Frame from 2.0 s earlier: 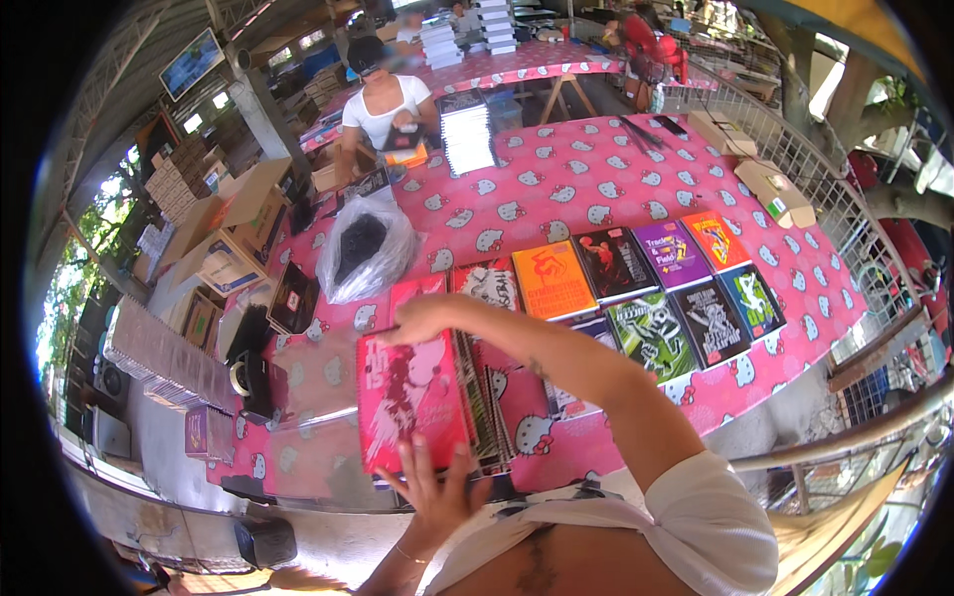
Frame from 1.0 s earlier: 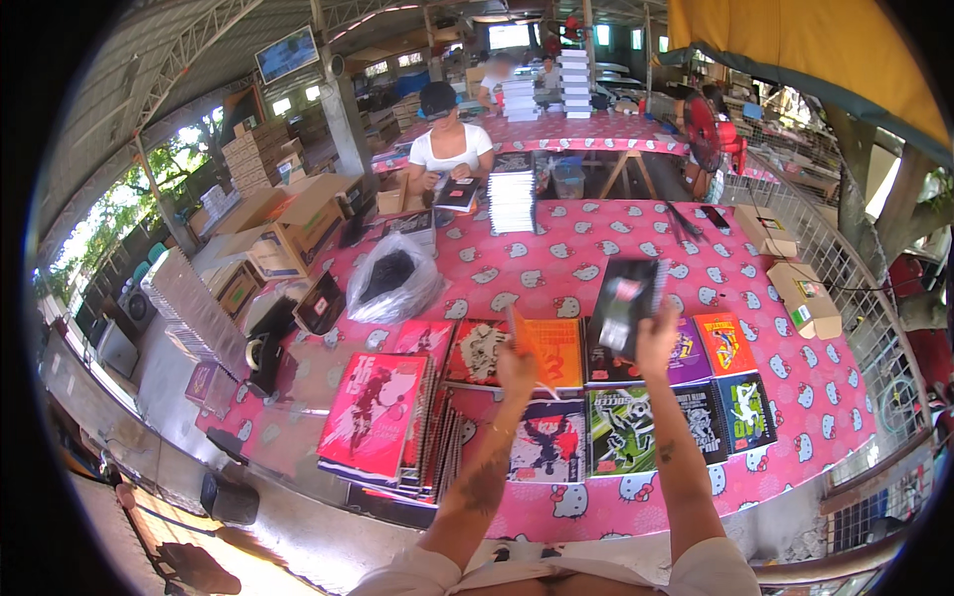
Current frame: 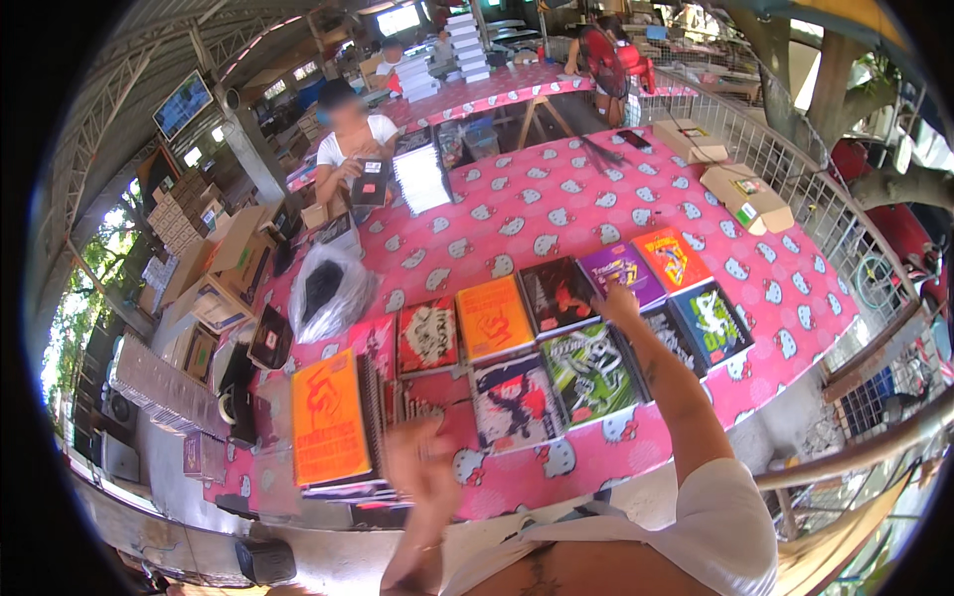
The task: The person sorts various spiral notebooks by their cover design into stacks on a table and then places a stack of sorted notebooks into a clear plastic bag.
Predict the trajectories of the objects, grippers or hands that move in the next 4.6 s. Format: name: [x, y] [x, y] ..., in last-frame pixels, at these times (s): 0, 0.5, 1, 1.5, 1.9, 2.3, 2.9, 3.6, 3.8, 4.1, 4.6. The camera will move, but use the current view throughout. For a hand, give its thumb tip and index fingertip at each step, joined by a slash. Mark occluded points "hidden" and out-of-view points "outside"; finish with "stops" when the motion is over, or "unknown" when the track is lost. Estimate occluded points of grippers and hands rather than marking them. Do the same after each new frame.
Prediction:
purple track and field notebook: [620, 274] [559, 302] [435, 415] [252, 391] [316, 456] [316, 456] [316, 456] hidden hidden hidden hidden
orange-red volleyball notebook: [671, 259] [671, 254] [605, 252] [318, 457] [366, 451] [366, 451] [366, 451] hidden hidden hidden hidden
black jiujitsu notebook: [669, 343] [669, 343] [669, 343] [669, 343] [669, 343] [645, 351] [219, 574] [317, 435] stops
navy and green badminton notebook: [711, 322] [711, 322] [711, 322] [711, 322] [711, 322] [697, 324] [714, 319] [341, 448] stops
white karate notebook: [514, 402] [514, 402] [514, 402] [514, 402] [514, 402] [514, 402] [514, 402] [514, 402] [514, 402] [499, 415] [204, 472]
green soccer notebook: [589, 374] [589, 374] [589, 374] [589, 374] [589, 374] [589, 374] [589, 374] [589, 374] [584, 370] [585, 368] [323, 324]
left hand: [437, 440]/[433, 422] [546, 318]/[517, 305] [361, 449]/[316, 418] [258, 405]/[258, 393] [544, 459]/[529, 422] [653, 394]/[666, 373] [244, 567]/[216, 542] [272, 374]/[252, 326] [540, 498]/[532, 452] [522, 453]/[519, 427] [136, 392]/[153, 378]
right hand: [593, 301]/[606, 287] [652, 274]/[656, 253] [641, 238]/[656, 214] [387, 403]/[359, 408] [617, 354]/[627, 327] [702, 334]/[717, 299] [726, 308]/[721, 268] [506, 391]/[507, 362] [564, 399]/[582, 365] [601, 377]/[623, 340] [395, 344]/[393, 297]

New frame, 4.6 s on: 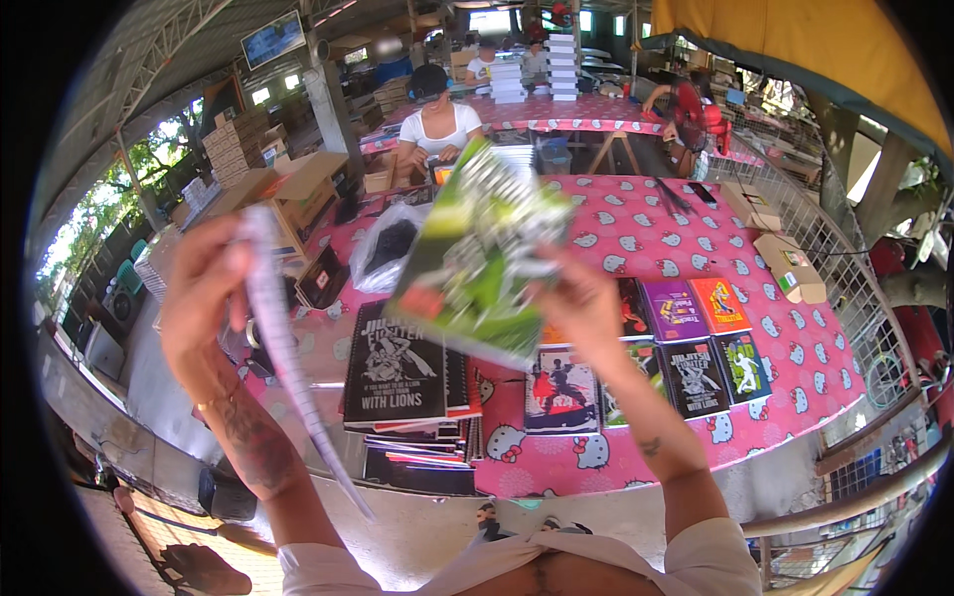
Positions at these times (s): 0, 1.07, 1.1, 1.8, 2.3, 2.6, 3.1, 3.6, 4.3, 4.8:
white karate notebook: [291, 358] [300, 333] [300, 333] hidden hidden hidden hidden hidden hidden hidden
red baseball notebook: hidden [387, 267] [378, 296] [453, 320] [468, 317] hidden hidden hidden hidden hidden
pink tennis notebook: hidden [340, 263] [319, 246] [398, 359] [403, 353] [397, 347] [399, 343] [399, 343] hidden hidden
black and red notebook: [630, 308] [630, 308] [630, 308] [630, 308] [630, 308] [630, 308] [616, 307] [627, 304] [405, 361] [505, 325]
orange gymnastics notebook: [557, 311] [557, 311] [557, 311] [557, 311] [557, 311] [557, 311] [557, 311] [558, 302] [334, 326] [382, 342]
left hand: [246, 237]/[260, 239] [323, 258]/[315, 248] [300, 241]/[289, 229] [343, 330]/[336, 300] [347, 326]/[380, 325] [349, 329]/[367, 315] [584, 412]/[582, 386] [537, 304]/[531, 301] [329, 237]/[347, 205] [566, 462]/[571, 375]
right hand: [529, 291]/[534, 252] [412, 344]/[404, 320] [388, 376]/[381, 349] [489, 303]/[502, 284] [471, 324]/[479, 307] [473, 307]/[475, 293] [585, 334]/[604, 317] [642, 307]/[649, 286] [423, 373]/[429, 328] [655, 327]/[669, 307]

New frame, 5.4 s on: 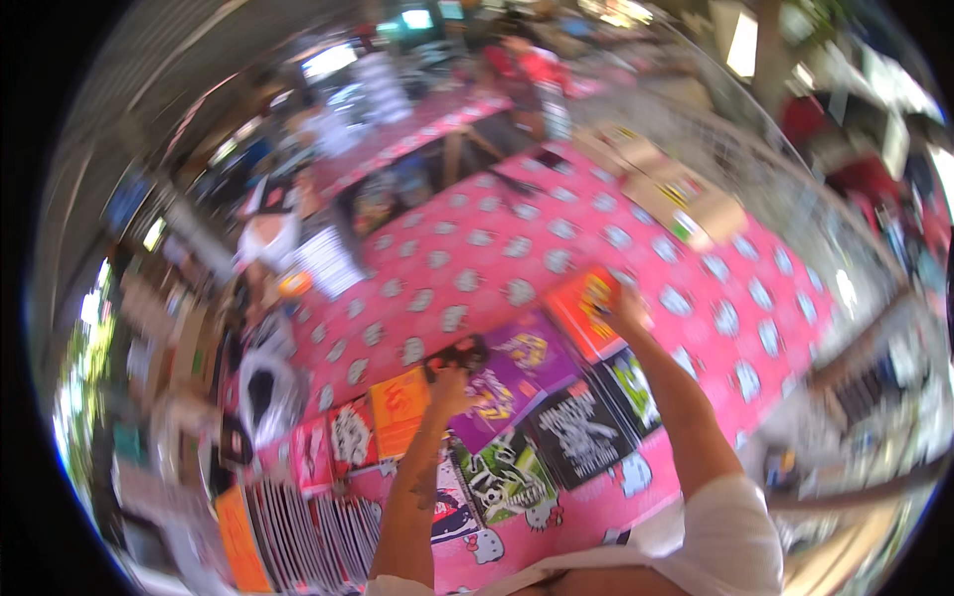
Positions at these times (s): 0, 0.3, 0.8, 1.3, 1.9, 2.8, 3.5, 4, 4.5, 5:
purple track and field notebook: [489, 402] [458, 386] [459, 428] [460, 500] outside [249, 533] [249, 533] [249, 533] hidden hidden
orange-red volleyball notebook: [587, 311] [545, 276] [382, 425] [341, 543] [207, 540] hidden hidden hidden hidden hidden
black jiujitsu notebook: [578, 432] [578, 432] [578, 432] [578, 432] [578, 432] [578, 432] [564, 432] hidden [221, 576] [221, 576]
navy and green badminton notebook: [632, 387] [632, 387] [632, 387] [632, 387] [632, 387] [632, 387] [666, 377] [260, 405] [273, 518] hidden
white karate notebook: [449, 502] [449, 502] [449, 502] [449, 502] [449, 502] [449, 502] [449, 502] [449, 502] [449, 502] [278, 538]
green soccer notebook: [505, 475] [505, 475] [505, 475] [505, 475] [505, 475] [505, 475] [505, 475] [505, 475] [507, 464] [342, 433]
left hand: [483, 404]/[465, 371] [447, 383]/[426, 359] [434, 451]/[421, 427] [446, 529]/[437, 509] unknown
right hand: [591, 314]/[615, 281] [554, 319]/[563, 302] [370, 466]/[395, 448] [357, 553]/[376, 555] [241, 537]/[230, 498] [330, 502]/[339, 447] [636, 399]/[647, 374] [314, 454]/[287, 433] [485, 469]/[494, 442] [396, 438]/[389, 400]

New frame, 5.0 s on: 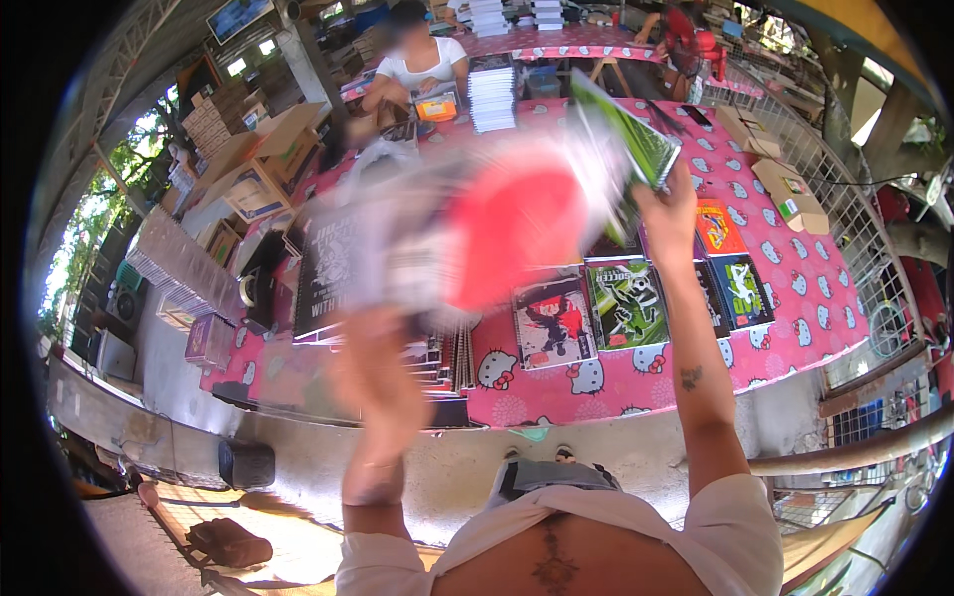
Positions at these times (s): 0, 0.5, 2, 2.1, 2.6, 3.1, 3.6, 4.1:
white karate notebook: [477, 231] [357, 246] hidden hidden hidden hidden hidden hidden
green soccer notebook: [622, 149] [450, 252] hidden hidden hidden hidden hidden hidden
black and red notebook: [609, 226] [609, 226] [598, 225] [592, 203] [666, 89] [443, 228] [373, 262] hidden
orange gymnastics notebook: [545, 231] [545, 231] [545, 231] [535, 237] [442, 89] [353, 243] [323, 259] [290, 292]
purple track and field notebook: [663, 227] [663, 227] [663, 227] [663, 227] [663, 227] [663, 227] [663, 227] [605, 234]
left hand: [389, 328]/[381, 309] [261, 283]/[287, 235] [544, 261]/[532, 252] [514, 254]/[502, 249] [420, 215]/[334, 168] [253, 250]/[268, 241] [278, 239]/[286, 224] [596, 272]/[574, 249]
right hand: [638, 184]/[649, 153] [489, 230]/[479, 205] [584, 227]/[594, 216] [600, 204]/[605, 195] [651, 132]/[657, 121] [455, 180]/[460, 169] [462, 191]/[487, 166] [631, 245]/[645, 230]

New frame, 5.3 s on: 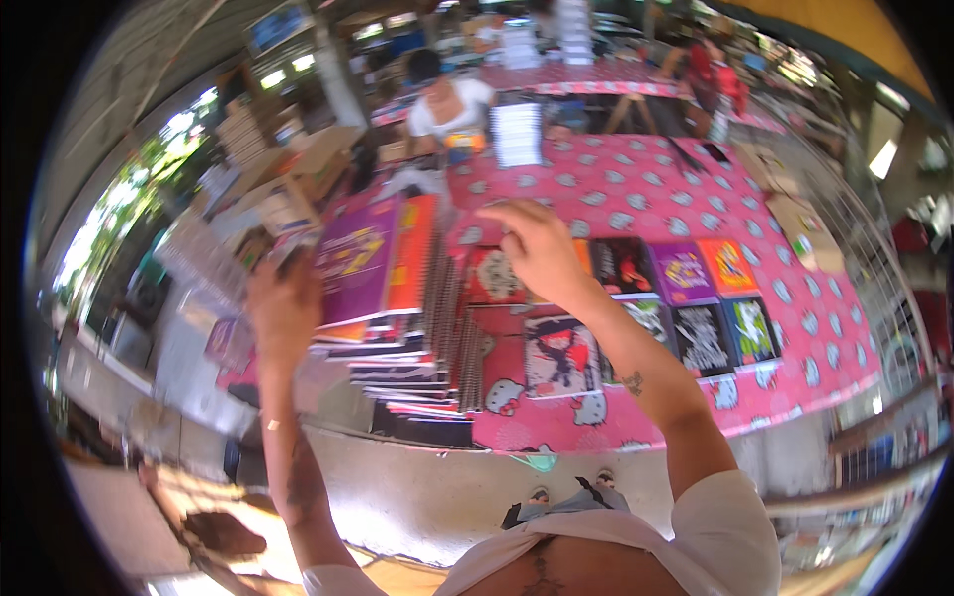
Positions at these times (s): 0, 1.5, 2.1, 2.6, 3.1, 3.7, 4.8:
purple track and field notebook: [355, 264] [308, 304] [308, 304] [308, 304] hidden hidden hidden
black jiujitsu notebook: [701, 338] [230, 335] [380, 268] [380, 268] [380, 268] hidden hidden
navy and green badminton notebook: [750, 329] [458, 184] [427, 216] [427, 216] hidden hidden hidden
white karate notebook: [562, 355] [562, 355] [562, 355] [575, 344] [170, 229] [399, 310] [399, 310]
green soccer notebook: [644, 320] hidden [643, 339] [649, 336] [375, 210] [451, 290] [451, 290]
left hand: [299, 278]/[296, 249] [110, 205]/[137, 210] [519, 421]/[535, 376] [580, 359]/[583, 335] [305, 246]/[298, 208] [374, 302]/[372, 292] unknown
right hand: [513, 235]/[483, 208] [526, 213]/[533, 140] [607, 349]/[631, 329] [673, 326]/[688, 295] [419, 220]/[422, 169] [507, 305]/[505, 298] [435, 223]/[432, 188]

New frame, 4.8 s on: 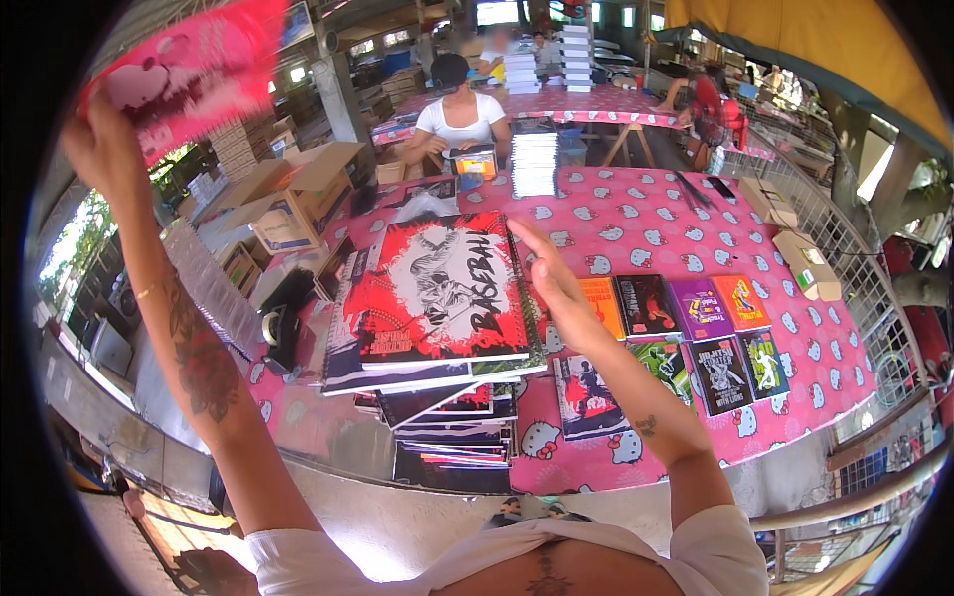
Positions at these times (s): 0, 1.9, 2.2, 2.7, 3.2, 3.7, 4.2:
black and red notebook: [647, 305] [637, 312] [662, 290] [557, 126] [503, 271] hidden hidden
orange gymnastics notebook: [599, 305] [587, 307] [640, 297] outside [420, 290] [650, 241] [650, 241]
purple track and field notebook: [699, 307] [699, 307] [699, 307] [699, 307] [699, 307] [699, 307] [679, 302]
right hand: [528, 268]/[512, 226] [639, 325]/[663, 294] [667, 305]/[683, 280] [617, 163]/[611, 129] [527, 280]/[520, 248] [744, 315]/[760, 306] [778, 286]/[781, 274]

